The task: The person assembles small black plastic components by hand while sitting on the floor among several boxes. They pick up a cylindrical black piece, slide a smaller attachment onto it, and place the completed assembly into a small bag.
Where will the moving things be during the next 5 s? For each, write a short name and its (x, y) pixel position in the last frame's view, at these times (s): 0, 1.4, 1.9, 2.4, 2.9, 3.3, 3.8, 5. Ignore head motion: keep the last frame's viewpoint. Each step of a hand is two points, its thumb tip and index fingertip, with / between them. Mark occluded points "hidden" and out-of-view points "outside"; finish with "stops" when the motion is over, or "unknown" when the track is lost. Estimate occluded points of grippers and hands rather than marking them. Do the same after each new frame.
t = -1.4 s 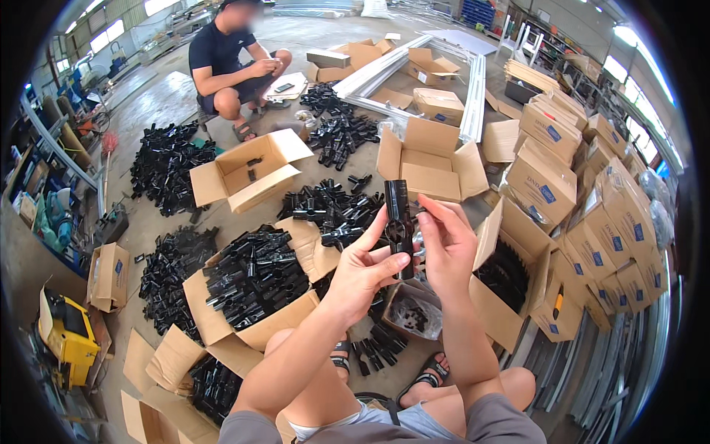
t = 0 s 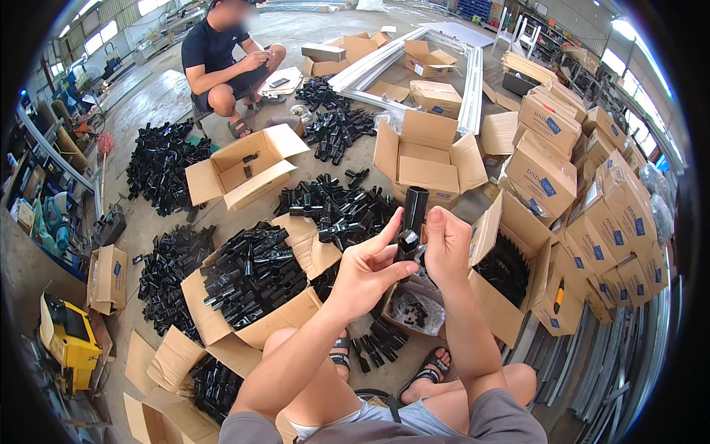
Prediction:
black tubular clamp connector: (412, 225) (416, 236) (413, 244) (409, 252) (390, 246) (384, 246) (378, 245) (382, 260)
left hand: (413, 267)/(400, 209) (415, 276)/(409, 220) (403, 279)/(402, 228) (394, 282)/(387, 261) (377, 266)/(372, 247) (373, 263)/(366, 248) (371, 258)/(364, 242) (377, 269)/(372, 257)
right hand: (425, 209)/(429, 232) (434, 219)/(429, 231) (432, 225)/(425, 211) (432, 234)/(424, 220) (430, 251)/(431, 252) (423, 254)/(425, 256) (436, 239)/(439, 239) (385, 259)/(384, 254)

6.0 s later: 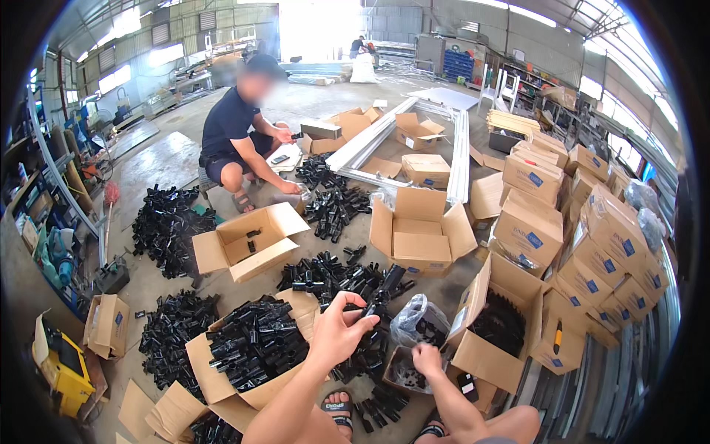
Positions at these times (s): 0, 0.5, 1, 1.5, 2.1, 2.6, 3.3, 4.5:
black tubular clamp connector: (379, 300) (397, 298) (378, 296) (382, 282) (385, 287) (389, 286) (396, 290) (403, 296)
left hand: (376, 319)/(362, 307) (393, 320)/(389, 314) (376, 305)/(369, 301) (381, 308)/(370, 298) (383, 312)/(371, 301) (387, 313)/(376, 301) (392, 314)/(382, 302) (399, 314)/(389, 301)
right hand: (415, 350)/(417, 351) (405, 384)/(408, 379) (412, 343)/(415, 340) (399, 303)/(402, 295) (400, 305)/(402, 299) (404, 306)/(407, 300) (407, 304)/(411, 305) (412, 303)/(413, 302)

